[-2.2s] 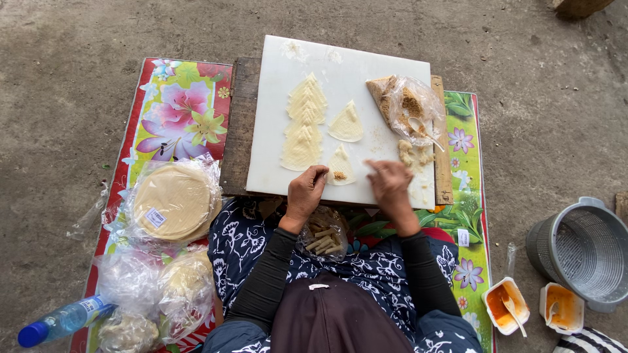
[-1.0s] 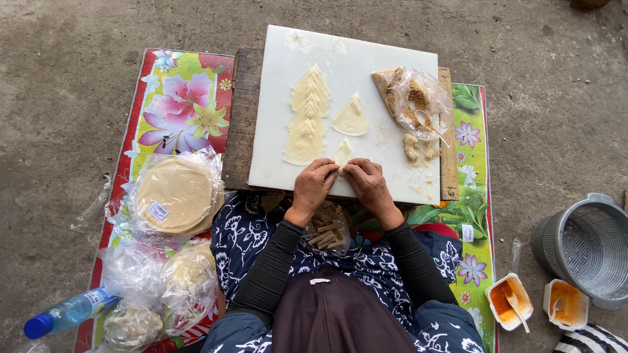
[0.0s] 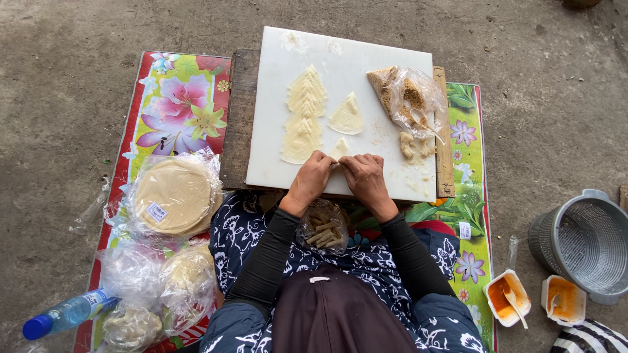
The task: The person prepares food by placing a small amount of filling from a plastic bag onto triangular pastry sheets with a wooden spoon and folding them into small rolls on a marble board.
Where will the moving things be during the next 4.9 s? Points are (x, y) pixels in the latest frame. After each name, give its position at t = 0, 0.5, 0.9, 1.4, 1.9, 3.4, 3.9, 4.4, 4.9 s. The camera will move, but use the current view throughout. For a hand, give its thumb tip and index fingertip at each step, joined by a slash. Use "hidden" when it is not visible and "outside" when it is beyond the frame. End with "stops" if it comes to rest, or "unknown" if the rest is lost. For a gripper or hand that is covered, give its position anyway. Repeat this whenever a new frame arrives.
triangular pastry sheet: (339, 153) (339, 150) (338, 151) (338, 150) (337, 151) (337, 149) (336, 159) (337, 151) (325, 201)
left hand: (334, 166)/(334, 161) (332, 161)/(331, 157) (331, 160)/(328, 158) (332, 161)/(329, 156) (332, 156)/(327, 153) (333, 153)/(331, 150) (330, 158)/(329, 155) (307, 152)/(304, 141) (287, 150)/(282, 143)
right hand: (342, 166)/(341, 160) (342, 168)/(340, 163) (337, 166)/(339, 159) (339, 163)/(339, 156) (339, 160)/(339, 154) (342, 155)/(342, 151) (338, 172)/(344, 154) (337, 161)/(345, 138) (334, 207)/(337, 201)

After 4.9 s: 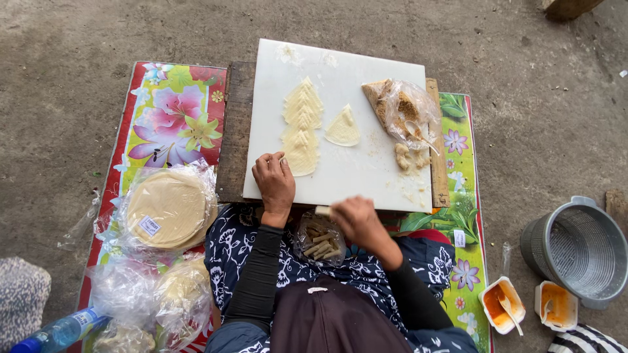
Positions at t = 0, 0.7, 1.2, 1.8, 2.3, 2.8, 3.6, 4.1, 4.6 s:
triangular pastry sheet: (343, 128) (343, 131) (336, 165) (338, 171) stops
small wooden spoon: (424, 139) (424, 139) (424, 139) (423, 138) (416, 120) (413, 121) (351, 180) (349, 179) (410, 141)
left hand: (285, 161)/(280, 153) (297, 167)/(292, 159) (311, 171)/(307, 162) (326, 180)/(318, 172) (325, 178)/(321, 174) (324, 177)/(320, 171) stops
right hand: (333, 216)/(336, 210) (358, 143)/(356, 142) (351, 180)/(350, 179) (423, 142)/(432, 137) (423, 125)/(428, 126) (419, 122)/(423, 123) (357, 180)/(359, 180) (362, 181)/(363, 180) (420, 146)/(417, 149)

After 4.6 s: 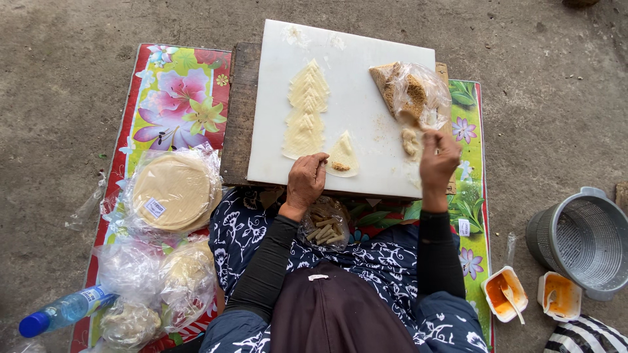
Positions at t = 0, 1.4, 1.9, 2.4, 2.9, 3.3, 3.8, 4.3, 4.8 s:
small wooden spoon: (418, 126) (426, 115) stops
left hand: (324, 163)/(326, 155) (334, 166)/(334, 158) (337, 169)/(338, 163) (340, 176)/(337, 163) (338, 156)/(335, 153) (336, 158)/(333, 154) stops
right hand: (428, 132)/(425, 135) (349, 169)/(348, 161) (345, 167)/(345, 163) (348, 168)/(346, 163) (345, 159)/(346, 155) (342, 164)/(342, 158) stops

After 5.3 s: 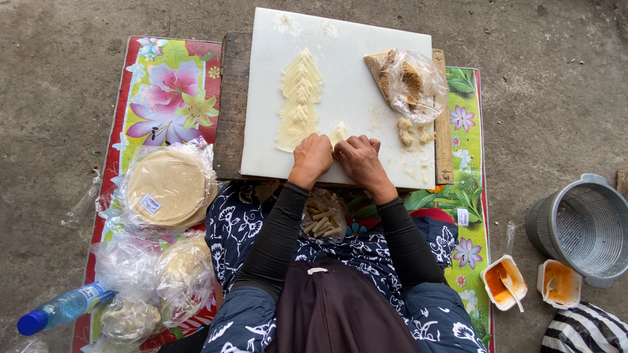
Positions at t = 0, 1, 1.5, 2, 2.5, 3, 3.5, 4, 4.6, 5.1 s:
triangular pastry sheet: (339, 136) (338, 140) (338, 135) (336, 138) (333, 147) (341, 143) (341, 135) (336, 187) (329, 253) (329, 253)
triangular pastry sheet: hidden hidden hidden hidden hidden (339, 165) (339, 165) (339, 165) (347, 162) (343, 147)
left hand: (329, 151)/(324, 149) (335, 149)/(330, 142) (333, 140)/(328, 136) (332, 143)/(328, 139) (329, 156)/(325, 131) (331, 154)/(325, 131) (331, 155)/(324, 134) (328, 148)/(324, 144) (331, 152)/(327, 150) (331, 140)/(323, 138)
right hand: (336, 154)/(339, 152) (338, 149)/(339, 143) (342, 144)/(340, 141) (337, 145)/(341, 145) (332, 160)/(342, 139) (338, 155)/(349, 123) (349, 141)/(348, 132) (358, 177)/(357, 171) (431, 141)/(432, 141) (430, 104)/(436, 103)

